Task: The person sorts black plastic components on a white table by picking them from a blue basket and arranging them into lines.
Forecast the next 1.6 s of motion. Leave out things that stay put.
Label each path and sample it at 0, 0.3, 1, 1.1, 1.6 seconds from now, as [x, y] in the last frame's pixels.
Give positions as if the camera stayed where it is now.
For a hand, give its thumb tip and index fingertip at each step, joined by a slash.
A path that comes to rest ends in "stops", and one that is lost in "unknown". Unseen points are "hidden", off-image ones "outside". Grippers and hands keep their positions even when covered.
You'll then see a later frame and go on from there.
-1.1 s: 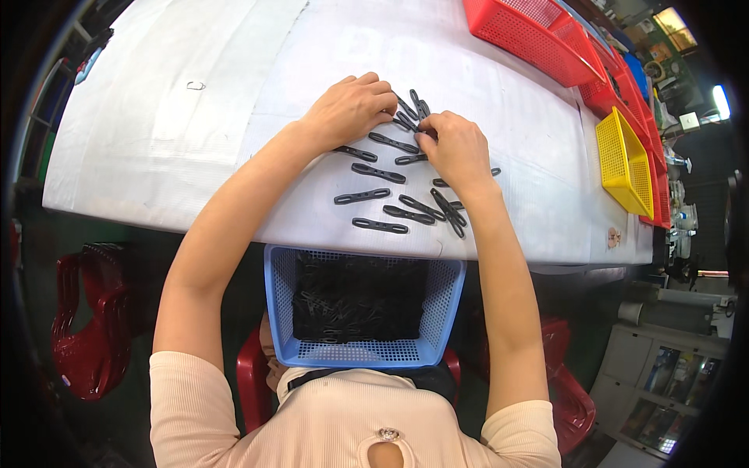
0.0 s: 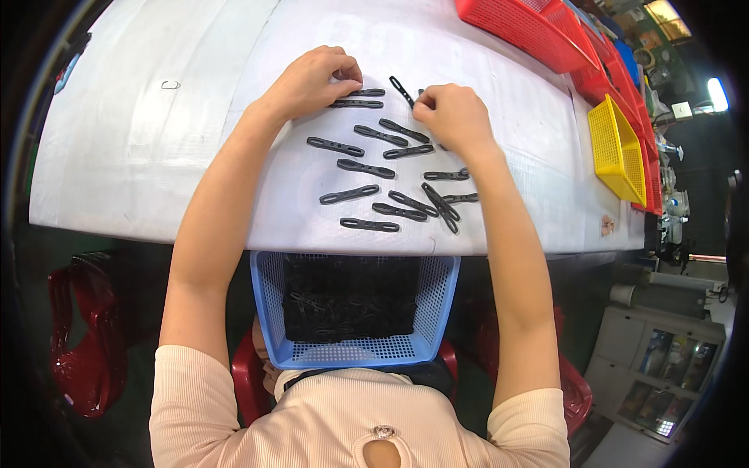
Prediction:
black plastic strip: [447, 175] [447, 175] [447, 179] [428, 178] hidden
black plastic strip: [461, 198] [461, 198] [461, 198] [430, 192] hidden
black plastic strip: [403, 92] [404, 107] [417, 117] hidden hidden
black plastic strip: [423, 94] [420, 100] [436, 108] [422, 114] hidden
left hand: [354, 85]/[353, 81] [354, 79]/[355, 76] [410, 109]/[419, 81] [406, 122]/[419, 98] [258, 277]/[248, 248]
right hand: [418, 112]/[423, 109] [424, 109]/[430, 107] [444, 121]/[455, 99] [419, 131]/[430, 104] [434, 284]/[456, 257]

